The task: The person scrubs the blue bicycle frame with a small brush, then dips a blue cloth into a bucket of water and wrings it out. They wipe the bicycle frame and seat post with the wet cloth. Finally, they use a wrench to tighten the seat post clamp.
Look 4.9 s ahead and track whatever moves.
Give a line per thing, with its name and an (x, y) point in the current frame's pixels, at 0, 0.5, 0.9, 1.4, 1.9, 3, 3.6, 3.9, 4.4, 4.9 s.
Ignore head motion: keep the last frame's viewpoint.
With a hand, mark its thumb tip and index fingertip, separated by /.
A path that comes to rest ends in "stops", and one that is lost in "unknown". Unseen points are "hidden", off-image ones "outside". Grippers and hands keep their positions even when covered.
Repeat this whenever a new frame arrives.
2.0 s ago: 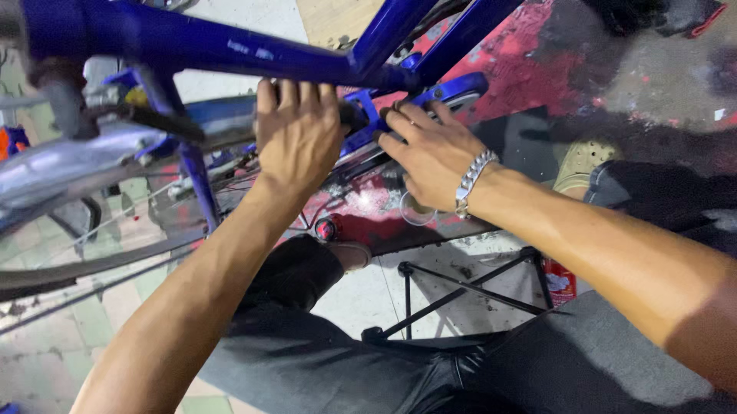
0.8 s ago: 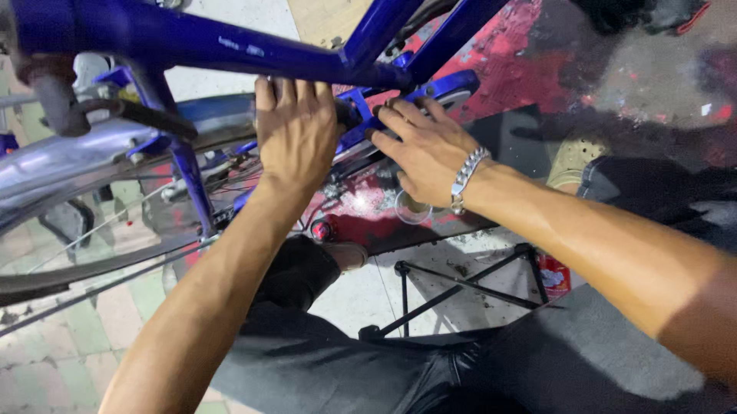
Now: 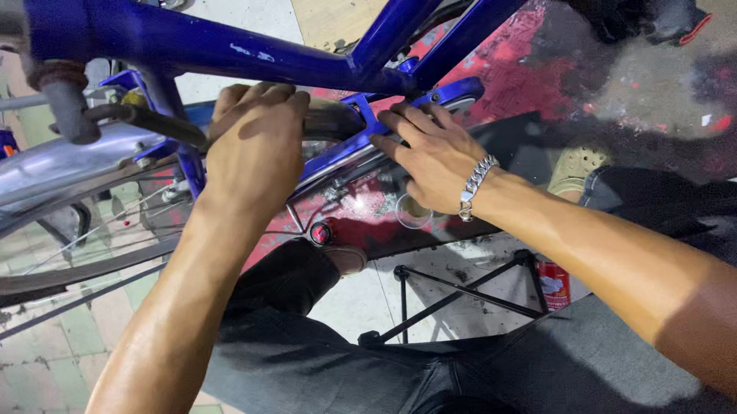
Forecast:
small dark scrubbing pad: hidden hidden (313, 116) (323, 112) (330, 110) (327, 98) hidden hidden hidden hidden
left hand: (290, 125)/(302, 103) (302, 124)/(292, 90) (311, 124)/(301, 101) (330, 129)/(307, 79) (347, 114)/(302, 75) (337, 100)/(303, 77) (338, 96)/(304, 81) (336, 95)/(307, 75) (336, 99)/(313, 80) (330, 107)/(312, 101)

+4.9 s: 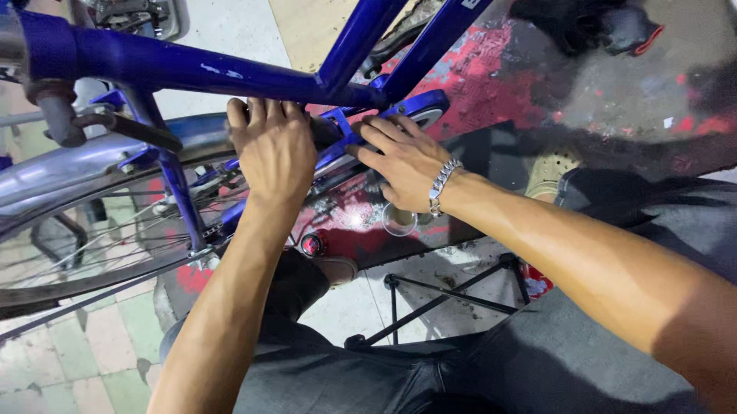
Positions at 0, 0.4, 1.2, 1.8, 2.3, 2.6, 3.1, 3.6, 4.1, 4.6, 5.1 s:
small dark scrubbing pad: hidden hidden hidden hidden hidden hidden hidden (280, 118) (305, 127) (298, 129) (314, 129)
left hand: (300, 116)/(283, 111) (309, 117)/(282, 92) (305, 108)/(283, 88) (327, 123)/(281, 101) (305, 110)/(286, 100) (293, 110)/(277, 98) (298, 164)/(298, 135) (310, 159)/(309, 140) (322, 162)/(325, 141) (313, 173)/(316, 148) (323, 169)/(323, 147)
right hand: (387, 188)/(351, 149) (389, 187)/(353, 149) (387, 188)/(356, 153) (389, 190)/(358, 152) (392, 189)/(359, 152) (393, 192)/(375, 163) (391, 191)/(382, 173) (398, 194)/(387, 172) stops

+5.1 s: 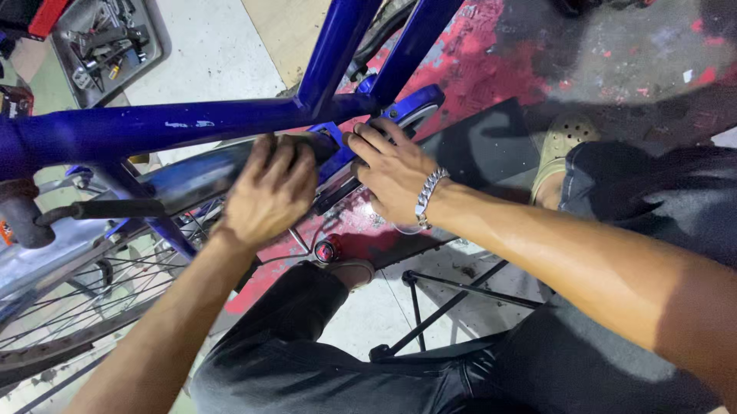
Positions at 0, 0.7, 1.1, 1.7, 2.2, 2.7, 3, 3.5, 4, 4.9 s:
small dark scrubbing pad: (288, 144) (251, 145) (245, 142) (196, 220) (220, 190) (218, 192) (208, 190) (250, 166) (246, 189) (135, 231)
left hand: (302, 182)/(299, 161) (268, 183)/(264, 161) (259, 178)/(255, 151) (215, 224)/(177, 211) (228, 207)/(188, 191) (220, 207)/(192, 192) (208, 206)/(182, 187) (205, 203)/(192, 194) (174, 212)/(181, 201) (128, 202)/(125, 212)
right hand: (376, 198)/(367, 171) (376, 199)/(364, 168) (360, 199)/(343, 155) (270, 225)/(227, 151) (245, 209)/(197, 151) (223, 196)/(202, 157) (231, 215)/(187, 162) (287, 148)/(278, 129) (249, 152)/(235, 113) (251, 140)/(244, 118)

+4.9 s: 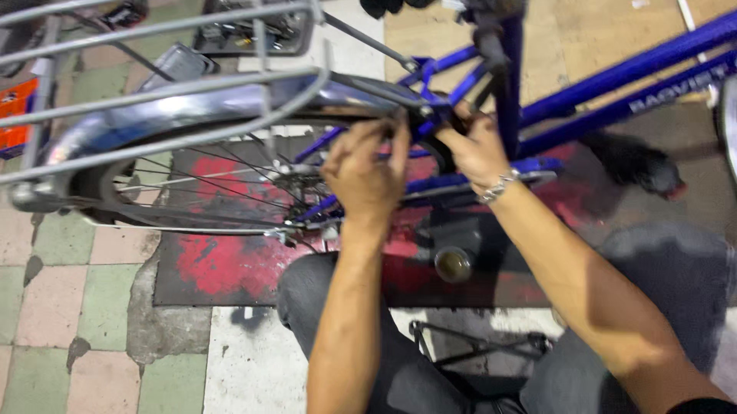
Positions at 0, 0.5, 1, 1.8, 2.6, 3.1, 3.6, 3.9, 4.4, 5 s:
small dark scrubbing pad: (386, 140) (438, 244) (419, 235) hidden hidden hidden hidden hidden hidden hidden
blue cloth: hidden hidden hidden hidden outside (574, 402) outside outside outside outside
left hand: (402, 117)/(394, 123) (455, 244)/(451, 240) (429, 242)/(415, 238) (502, 247)/(501, 241) outside (566, 389)/(559, 381) (634, 412)/outside outside (636, 405)/(648, 410) outside
right hand: (434, 129)/(431, 113) (544, 225)/(545, 201) (577, 245)/(584, 210) (525, 278)/(528, 266) outside (560, 413)/(565, 410) outside outside outside outside

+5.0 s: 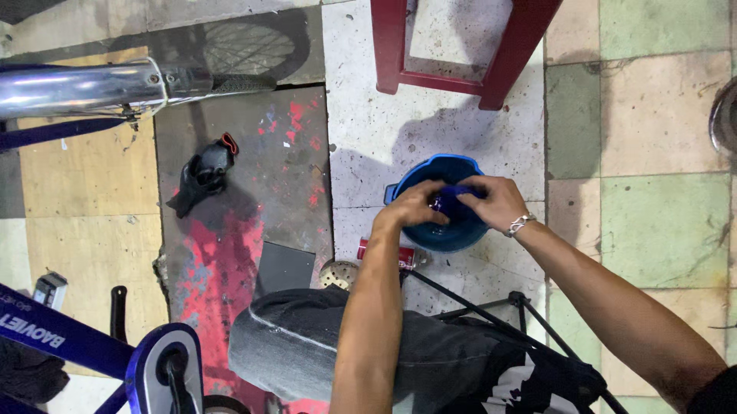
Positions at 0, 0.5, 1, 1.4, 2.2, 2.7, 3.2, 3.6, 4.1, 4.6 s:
blue cloth: (454, 198) (464, 209) (460, 206) (477, 204) (441, 222) (454, 203) (492, 208) (503, 192) (449, 217) (450, 234)
left hand: (441, 220)/(445, 193) (443, 220)/(446, 200) (412, 218)/(423, 196) (422, 202)/(414, 192) (435, 225)/(434, 220) (451, 213)/(445, 195) (487, 225)/(487, 198) (503, 207)/(496, 181) (441, 217)/(448, 205) (430, 188)/(436, 203)
right hand: (460, 199)/(461, 186) (463, 220)/(485, 213) (504, 208)/(496, 194) (519, 219)/(541, 223) (448, 231)/(450, 227) (477, 213)/(471, 192) (427, 209)/(423, 195) (428, 189)/(420, 188) (457, 192)/(441, 215) (441, 229)/(440, 233)

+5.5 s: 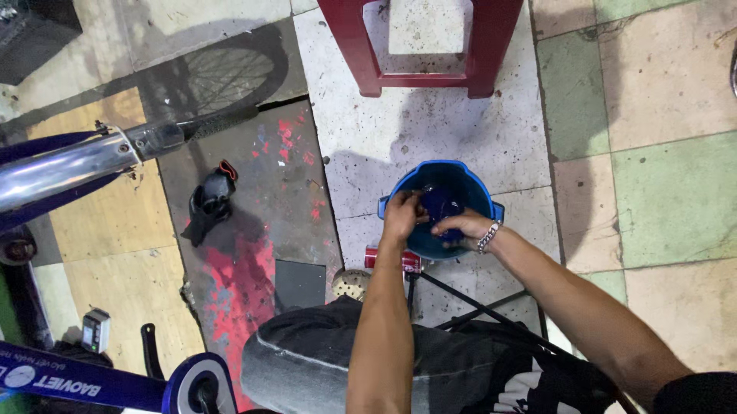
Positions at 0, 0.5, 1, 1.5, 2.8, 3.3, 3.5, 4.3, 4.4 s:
blue cloth: (442, 213) (438, 220) (449, 202) (453, 200) (454, 189) (458, 188) (453, 163) outside outside
left hand: (414, 195)/(420, 195) (432, 202)/(458, 212) (460, 226)/(452, 209) (450, 208)/(442, 196) (451, 200)/(445, 193) (460, 219)/(446, 200) (461, 198)/(447, 185) outside outside
right hand: (437, 228)/(433, 220) (458, 228)/(429, 189) (468, 209)/(455, 204) (465, 219)/(465, 208) (465, 194)/(462, 189) (471, 198)/(442, 175) (468, 174)/(449, 147) (246, 395)/(226, 386) (258, 376)/(249, 366)

